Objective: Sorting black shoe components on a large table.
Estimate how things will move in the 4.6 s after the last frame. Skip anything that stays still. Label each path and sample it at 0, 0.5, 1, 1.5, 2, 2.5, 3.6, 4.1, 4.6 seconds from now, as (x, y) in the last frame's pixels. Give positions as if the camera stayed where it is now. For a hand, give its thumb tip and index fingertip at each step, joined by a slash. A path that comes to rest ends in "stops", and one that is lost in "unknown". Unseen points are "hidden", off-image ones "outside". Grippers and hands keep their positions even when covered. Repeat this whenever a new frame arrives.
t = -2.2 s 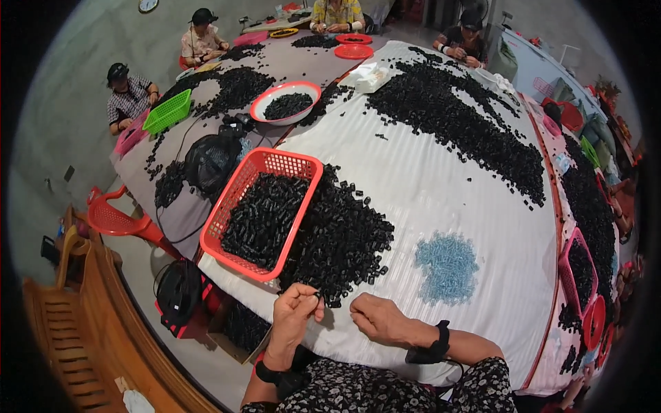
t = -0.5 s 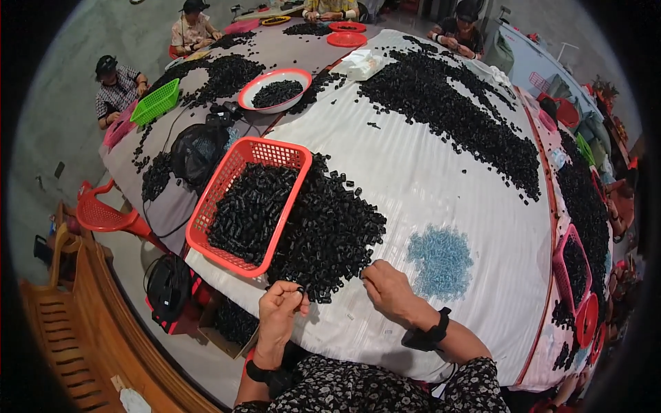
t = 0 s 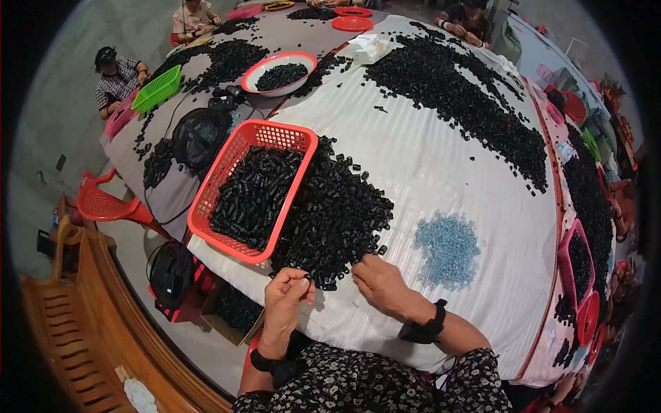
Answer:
black plastic cap: (308, 277) (307, 282) (321, 293) (319, 293) (320, 293) (335, 292) hidden hidden hidden
left hand: (305, 279)/(305, 275) (304, 283)/(306, 279) (318, 296)/(320, 288) (316, 296)/(316, 289) (315, 295)/(316, 291) (330, 295)/(332, 288) (342, 296)/(340, 295) stops
right hand: (359, 277)/(363, 272) (359, 279)/(364, 275) (361, 310)/(358, 305) (363, 299)/(366, 290) (369, 280)/(366, 274) (353, 285)/(346, 279) (351, 304)/(349, 296) (344, 307)/(342, 283) (343, 307)/(343, 292)

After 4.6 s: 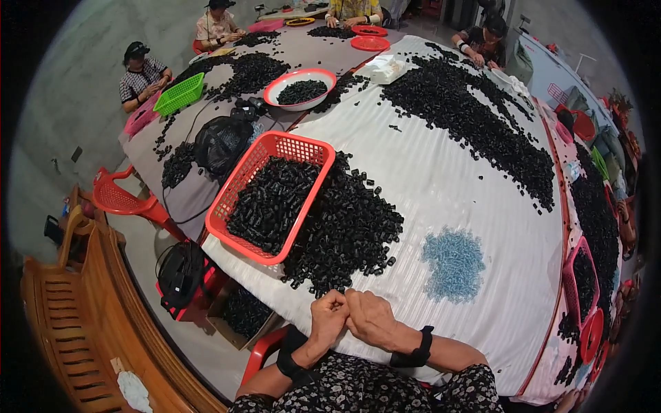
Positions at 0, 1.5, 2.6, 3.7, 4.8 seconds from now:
black plastic cap: hidden hidden (388, 262) hidden (383, 287)
left hand: (352, 303)/(347, 307) (361, 274)/(368, 268) (391, 263)/(389, 258) (415, 300)/(411, 303) (384, 293)/(389, 283)
right hand: (350, 314)/(351, 299) (425, 271)/(422, 263) (425, 282)/(427, 279) (423, 296)/(420, 297) (429, 283)/(425, 283)

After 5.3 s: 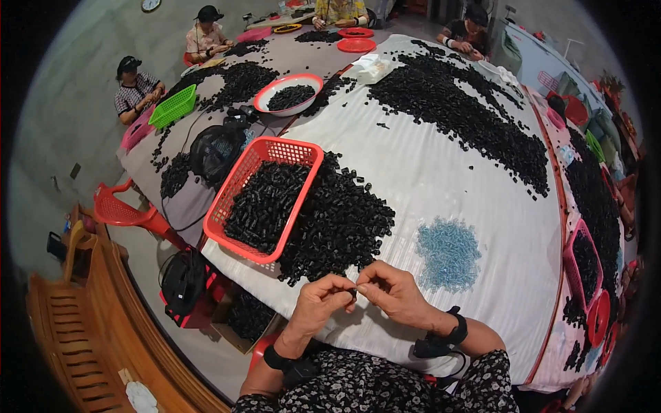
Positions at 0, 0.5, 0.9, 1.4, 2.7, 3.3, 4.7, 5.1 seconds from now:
black plastic cap: (352, 292) (348, 293) (348, 288) (354, 293) (364, 320) (366, 326) (332, 303) (335, 300)
left hand: (347, 293)/(352, 287) (347, 295)/(347, 287) (347, 292)/(347, 283) (350, 296)/(352, 286) (361, 321)/(365, 315) (363, 326)/(365, 325) (328, 304)/(330, 300) (330, 302)/(332, 296)
right hand: (362, 288)/(361, 285) (365, 290)/(362, 285) (370, 282)/(368, 275) (368, 291)/(366, 284) (372, 317)/(370, 313) (372, 326)/(372, 324) (369, 275)/(369, 270) (374, 275)/(376, 273)

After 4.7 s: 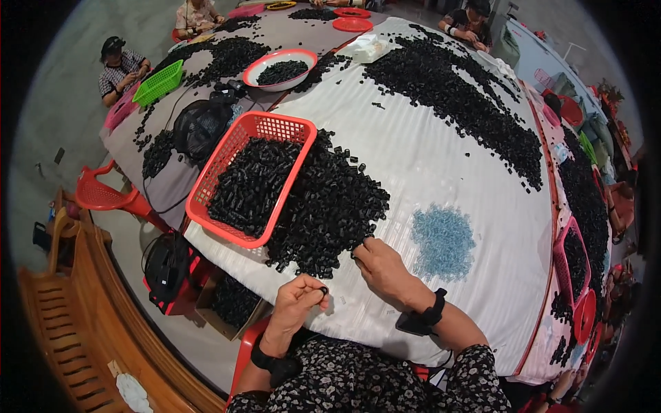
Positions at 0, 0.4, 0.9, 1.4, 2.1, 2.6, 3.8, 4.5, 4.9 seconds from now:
black plastic cap: (324, 290) (327, 287) (329, 290) (335, 288) (342, 289) hidden hidden hidden hidden
black plastic cap: hidden hidden (356, 277) (349, 283) (348, 288) hidden hidden hidden hidden
left hand: (320, 291)/(322, 287) (322, 289)/(324, 283) (324, 292)/(327, 285) (331, 291)/(334, 284) (340, 293)/(341, 286) (342, 293)/(341, 293) (350, 296)/(346, 301) (271, 236)/(269, 227) (253, 209)/(247, 201)
right hand: (362, 260)/(362, 256) (367, 261)/(370, 259) (359, 277)/(355, 273) (353, 283)/(350, 280) (352, 288)/(351, 285) (346, 300)/(348, 292) (347, 307)/(352, 295) (418, 273)/(420, 271) (400, 279)/(405, 276)

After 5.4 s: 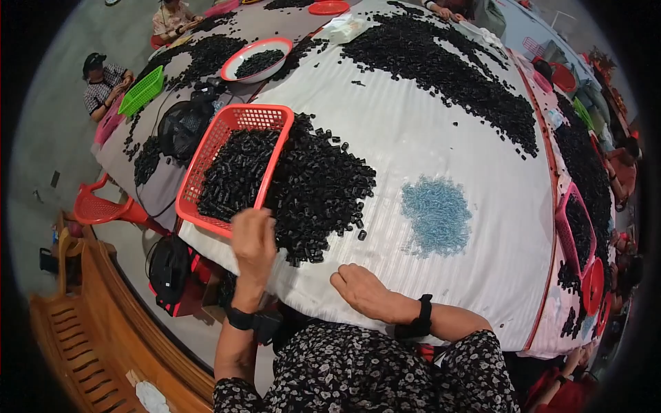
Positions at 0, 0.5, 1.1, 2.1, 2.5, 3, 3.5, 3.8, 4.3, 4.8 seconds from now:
black plastic cap: (362, 234) (353, 248) (341, 267) (351, 300) (345, 291) (337, 288) (340, 286) (340, 285) (333, 271) (338, 273)
left hand: (271, 220)/(270, 212) (359, 240)/(361, 234) (335, 265)/(339, 264) (349, 298)/(351, 298) (341, 288)/(345, 289) (334, 285)/(340, 287) (335, 283)/(343, 285) (335, 282)/(341, 284) (327, 272)/(332, 268) (334, 274)/(337, 271)
right hand: (347, 288)/(342, 282) (354, 295)/(356, 288) (354, 265)/(352, 261) (352, 302)/(359, 299) (364, 229)/(365, 220) (366, 233)/(364, 226) (348, 244)/(349, 240) (356, 250)/(353, 246) (352, 266)/(349, 260) (347, 272)/(347, 268)

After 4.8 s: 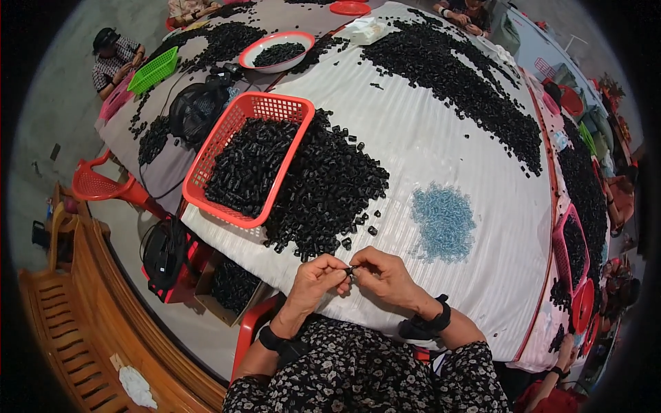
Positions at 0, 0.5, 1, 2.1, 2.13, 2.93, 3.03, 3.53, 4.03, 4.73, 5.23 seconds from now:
black plastic cap: hidden (346, 244) (346, 244) (346, 244) (346, 244) (352, 243) (353, 247) (351, 263) (353, 270) (364, 283) (358, 239)
small translucent blue insert: hidden hidden hidden hidden hidden hidden (383, 258) (359, 259) hidden hidden hidden
left hand: (343, 272)/(346, 269) (347, 271)/(346, 273) (346, 270)/(342, 276) (243, 180)/(238, 172) (242, 179)/(238, 170) (349, 245)/(349, 240) (351, 253)/(352, 245) (346, 268)/(350, 258) (348, 271)/(349, 268) (359, 282)/(364, 280) (353, 240)/(357, 236)
right hand: (358, 270)/(357, 266) (351, 282)/(353, 273) (346, 280)/(349, 265) (412, 252)/(411, 247) (412, 250)/(411, 246) (392, 261)/(392, 259) (388, 261)/(387, 260) (364, 258)/(362, 258) (362, 269)/(359, 267) (382, 222)/(378, 214) (381, 228)/(383, 221)

